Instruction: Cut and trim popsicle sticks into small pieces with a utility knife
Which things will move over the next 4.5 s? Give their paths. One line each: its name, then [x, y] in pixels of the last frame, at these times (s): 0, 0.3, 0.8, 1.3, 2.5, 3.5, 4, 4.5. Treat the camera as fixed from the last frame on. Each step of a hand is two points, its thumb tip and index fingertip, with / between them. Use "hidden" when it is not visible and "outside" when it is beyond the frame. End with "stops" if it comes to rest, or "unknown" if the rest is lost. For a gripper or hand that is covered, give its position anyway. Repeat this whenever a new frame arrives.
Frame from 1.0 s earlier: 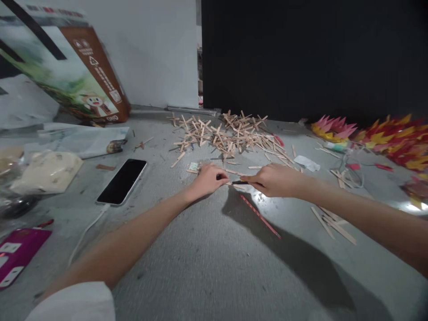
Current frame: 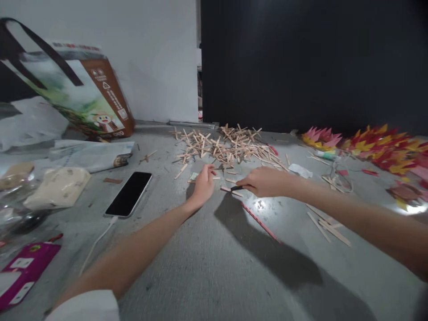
yellow and black utility knife: [242, 187] [259, 193] [250, 207] [248, 207] [246, 205] [252, 205] stops
wooden popsicle stick: [231, 191] [238, 180] [233, 192] [233, 192] [233, 194] [229, 186] stops
left hand: [210, 171]/[214, 168] [223, 184]/[227, 171] [235, 196]/[239, 186] [233, 200]/[239, 189] [232, 201]/[239, 188] [233, 192]/[234, 183] [232, 193]/[233, 184] [233, 192]/[233, 180]
right hand: [247, 184]/[241, 189] [260, 196]/[253, 185] [255, 212]/[245, 199] [254, 216]/[243, 199] [252, 216]/[244, 199] unknown

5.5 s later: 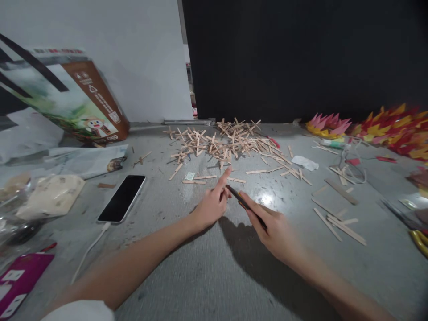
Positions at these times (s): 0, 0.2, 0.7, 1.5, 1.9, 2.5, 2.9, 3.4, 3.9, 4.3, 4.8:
yellow and black utility knife: [246, 205] [247, 204] [244, 202] [242, 203] [242, 201] [280, 182] [277, 183] [276, 185] [281, 189] [265, 198] [275, 192]
wooden popsicle stick: [225, 189] hidden hidden hidden hidden [228, 180] [231, 178] [233, 180] [254, 210] [244, 205] [226, 199]
left hand: [227, 191]/[228, 171] [226, 190]/[232, 171] [222, 191]/[227, 174] [217, 194]/[239, 177] [225, 190]/[235, 175] [233, 184]/[229, 168] [237, 189]/[229, 166] [239, 191]/[231, 168] [250, 213]/[249, 215] [246, 202]/[244, 204] [225, 186]/[229, 185]
right hand: [250, 214]/[241, 193] [252, 214]/[244, 192] [250, 216]/[244, 195] [248, 217]/[244, 199] [248, 214]/[245, 197] [280, 193]/[275, 180] [279, 194]/[276, 185] [279, 196]/[275, 187] [266, 198]/[274, 201] [247, 211]/[259, 213] [273, 194]/[267, 203]

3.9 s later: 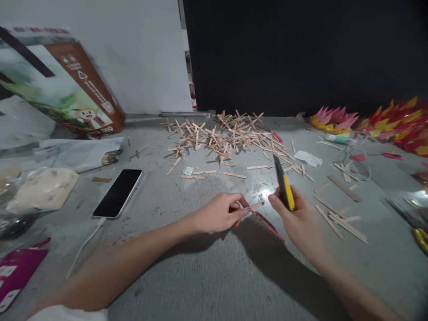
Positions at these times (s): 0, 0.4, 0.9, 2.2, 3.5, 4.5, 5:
yellow and black utility knife: [284, 185] [267, 195] [278, 189] [244, 187] [237, 186] hidden hidden
wooden popsicle stick: [254, 207] [244, 202] [226, 195] [229, 188] stops
left hand: [251, 211]/[249, 212] [247, 198]/[244, 200] [225, 182]/[229, 181] [233, 200]/[231, 181] stops
right hand: [268, 196]/[275, 198] [247, 208]/[260, 210] [276, 192]/[269, 200] [241, 190]/[250, 191] [239, 188]/[248, 189] unknown

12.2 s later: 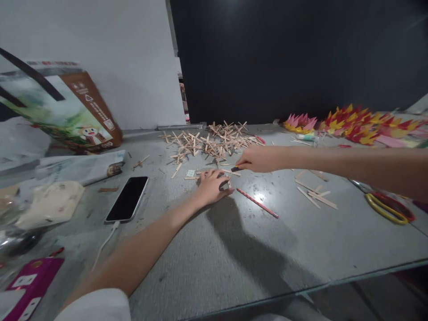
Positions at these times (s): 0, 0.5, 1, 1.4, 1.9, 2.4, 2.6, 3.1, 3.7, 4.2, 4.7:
yellow and black utility knife: hidden [252, 167] [242, 177] [241, 178] [241, 179] [241, 179] [241, 179] [241, 179] [231, 181] [233, 181] [235, 179]
left hand: [233, 188]/[231, 181] [227, 186]/[221, 191] [234, 194]/[233, 185] [235, 196]/[233, 184] [236, 196]/[233, 184] [236, 195]/[233, 184] [236, 196]/[233, 184] [236, 196]/[233, 184] [236, 197]/[233, 186] [235, 197]/[233, 183] [235, 195]/[232, 182]

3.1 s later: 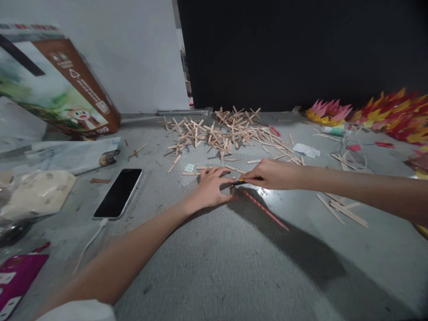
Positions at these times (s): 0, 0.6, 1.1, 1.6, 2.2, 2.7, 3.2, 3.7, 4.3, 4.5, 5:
yellow and black utility knife: [247, 180] [235, 182] [237, 182] [240, 180] [248, 180] [248, 180] [247, 181] [238, 181] stops
left hand: [239, 199]/[237, 184] [239, 200]/[237, 186] [239, 200]/[237, 182] [238, 198]/[237, 181] [240, 198]/[238, 181] [239, 198]/[237, 180] [239, 197]/[237, 181] [238, 199]/[237, 183] [240, 198]/[238, 183] [236, 196]/[235, 181] [237, 196]/[228, 172]
right hand: [248, 181]/[239, 183] [246, 179]/[250, 185] [248, 179]/[246, 183] [241, 181]/[246, 185] [247, 182]/[242, 184] [248, 182]/[242, 183] [248, 183]/[243, 184] [245, 182]/[247, 185] [242, 183]/[249, 187] [248, 180]/[248, 186] [248, 178]/[250, 183]

